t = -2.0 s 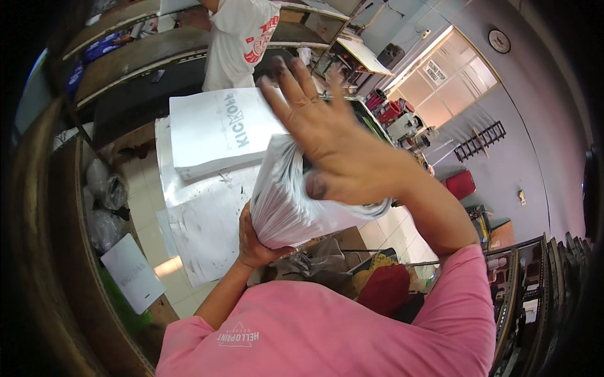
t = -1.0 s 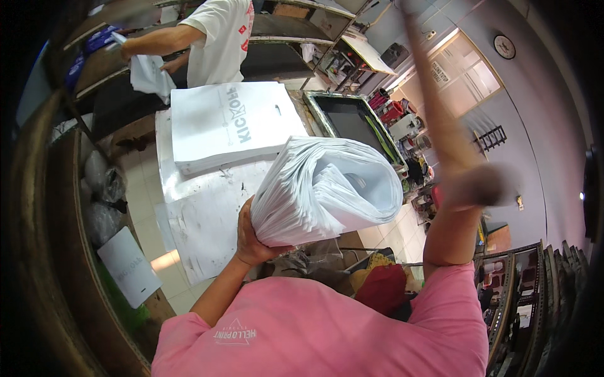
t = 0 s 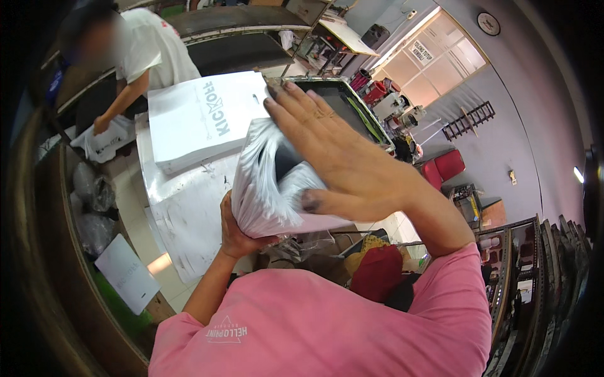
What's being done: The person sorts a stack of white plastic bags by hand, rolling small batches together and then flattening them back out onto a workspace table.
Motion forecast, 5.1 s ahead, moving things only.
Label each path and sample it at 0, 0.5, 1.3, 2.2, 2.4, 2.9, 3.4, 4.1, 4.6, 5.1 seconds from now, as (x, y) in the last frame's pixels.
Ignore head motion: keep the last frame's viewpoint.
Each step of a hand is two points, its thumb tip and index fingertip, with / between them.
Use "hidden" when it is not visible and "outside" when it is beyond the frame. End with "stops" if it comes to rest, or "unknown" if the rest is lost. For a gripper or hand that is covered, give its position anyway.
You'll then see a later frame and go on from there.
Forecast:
batch of white KICKOFF plastic bags: (288, 184) (287, 182) (301, 182) (302, 185) (292, 184) (304, 182) (305, 220) (294, 228) (259, 205) (253, 201)
left hand: (275, 243)/(235, 195) (277, 241)/(235, 192) (275, 240)/(238, 188) (274, 246)/(235, 193) (274, 245)/(237, 191) (282, 238)/(238, 192) (245, 219)/(221, 191) (171, 225)/(179, 220) (190, 207)/(185, 208) (197, 209)/(191, 215)
right hand: (305, 210)/(286, 106) (308, 186)/(297, 102) (318, 192)/(301, 98) (299, 207)/(284, 110) (311, 199)/(304, 97) (343, 163)/(347, 147) (375, 178)/(362, 157) (393, 197)/(389, 187) (307, 172)/(304, 171) (303, 173)/(303, 176)

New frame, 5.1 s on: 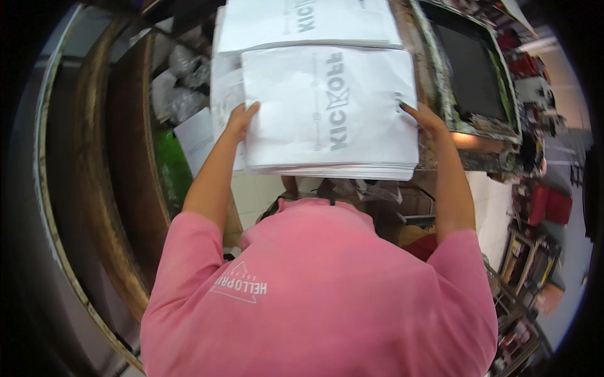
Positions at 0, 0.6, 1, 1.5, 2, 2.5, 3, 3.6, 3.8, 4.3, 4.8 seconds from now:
batch of white KICKOFF plastic bags: (329, 111) (330, 110) (332, 107) (334, 106) (337, 106) (334, 105) (322, 108) (308, 111) (307, 109) (305, 108) (289, 118)
left hand: (260, 100)/(257, 104) (264, 140)/(255, 115) (265, 134)/(259, 121) (266, 133)/(266, 133) (269, 130)/(268, 131) (269, 128)/(267, 131) (269, 133)/(270, 132) (266, 132)/(263, 121) (264, 130)/(261, 121) (266, 116)/(262, 105) (265, 114)/(272, 110)
right hand: (403, 104)/(404, 109) (407, 124)/(403, 125) (408, 123)/(406, 124) (413, 123)/(420, 120) (419, 122)/(422, 114) (416, 120)/(420, 117) (387, 119)/(392, 118) (341, 159)/(377, 118) (341, 141)/(374, 118) (348, 121)/(363, 112) (294, 126)/(332, 105)

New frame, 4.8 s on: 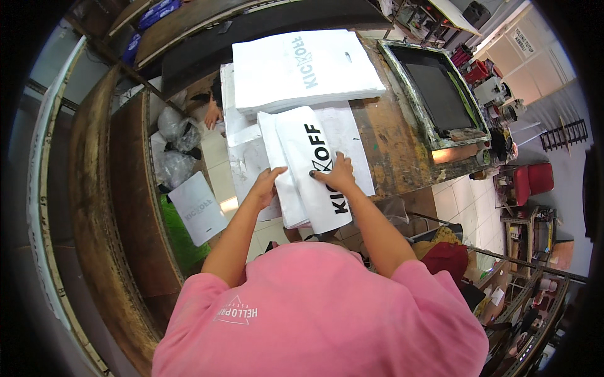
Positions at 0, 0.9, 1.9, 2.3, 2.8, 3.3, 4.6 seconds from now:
batch of white KICKOFF plastic bags: (304, 170) (309, 129) (308, 155) (339, 158) (336, 161) (341, 164) (338, 168)
left hand: (285, 167)/(285, 166) (318, 180)/(302, 146) (306, 195)/(302, 135) (305, 193)/(309, 150) (309, 199)/(306, 143) stops
right hand: (310, 175)/(336, 153) (319, 165)/(331, 132) (282, 183)/(285, 90) (298, 171)/(316, 75) (284, 155)/(313, 73) (303, 144)/(346, 86) (321, 139)/(372, 78)

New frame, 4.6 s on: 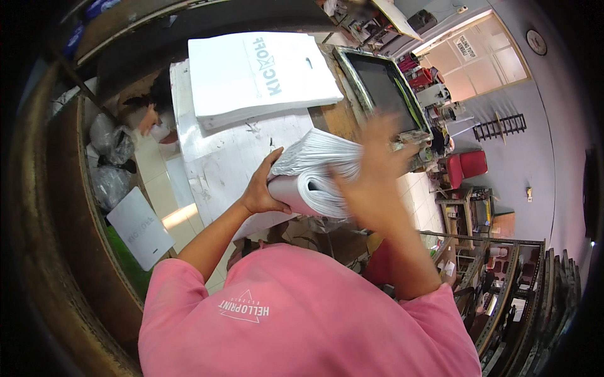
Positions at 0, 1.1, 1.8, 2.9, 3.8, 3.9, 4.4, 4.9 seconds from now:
batch of white KICKOFF plastic bags: (316, 179) (313, 185) (320, 187) (325, 181) (325, 183) (325, 181) (332, 199) (306, 160)
left hand: (289, 215)/(281, 152) (292, 219)/(283, 176) (299, 229)/(292, 166) (304, 219)/(284, 162) (297, 209)/(280, 155) (286, 193)/(282, 152) (294, 211)/(301, 195) (257, 146)/(251, 151)
right hand: (344, 163)/(393, 108) (320, 169)/(365, 124) (329, 175)/(381, 122) (352, 158)/(408, 102) (342, 211)/(362, 145) (353, 275)/(344, 246) (293, 232)/(308, 212) (352, 171)/(351, 168)

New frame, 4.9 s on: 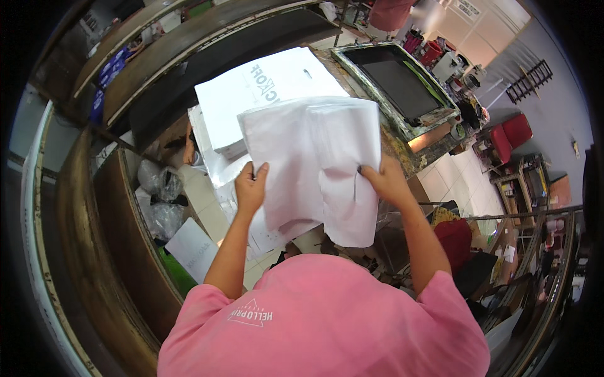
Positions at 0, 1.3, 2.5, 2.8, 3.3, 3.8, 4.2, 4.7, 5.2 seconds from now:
batch of white KICKOFF plastic bags: (313, 168) (312, 179) (320, 175) stops
left hand: (266, 165)/(264, 170) (263, 188)/(258, 192) (251, 188)/(253, 192) (251, 187)/(251, 190) (256, 188)/(256, 189) (250, 155)/(240, 148) (254, 148)/(251, 144) (258, 148)/(254, 143) (266, 149)/(259, 139)
right hand: (361, 169)/(364, 167) (346, 158)/(346, 138) (363, 143)/(362, 141) (365, 144)/(365, 140) (366, 137)/(369, 135) (338, 227)/(333, 236) (317, 220)/(304, 227) (320, 215)/(306, 213) (319, 221)/(305, 225)

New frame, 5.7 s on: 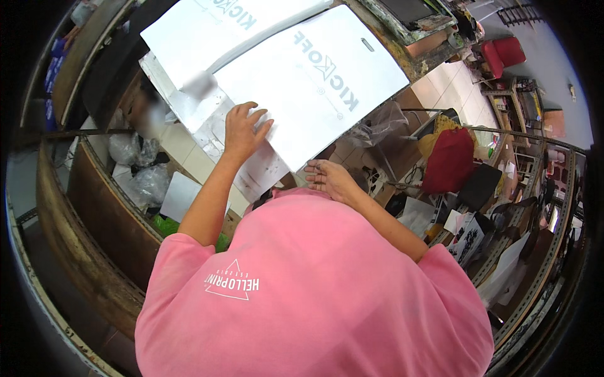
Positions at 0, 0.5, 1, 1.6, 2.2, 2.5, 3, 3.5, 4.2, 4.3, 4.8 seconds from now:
left hand: (268, 122)/(264, 112) (270, 126)/(264, 115) (271, 130)/(263, 116) (296, 149)/(285, 123) (298, 152)/(285, 126) (266, 91)/(234, 79) (259, 103)/(230, 83) (261, 103)/(229, 86) (262, 99)/(227, 85) (262, 100)/(229, 85) (275, 119)/(249, 97)
right hand: (318, 162)/(308, 165) (313, 158)/(309, 162) (306, 158)/(303, 160) (306, 143)/(294, 151) (326, 135)/(322, 126) (322, 138)/(320, 123) (257, 104)/(253, 78) (258, 92)/(254, 63) (260, 103)/(259, 72) (277, 85)/(280, 58) (322, 55)/(332, 32)

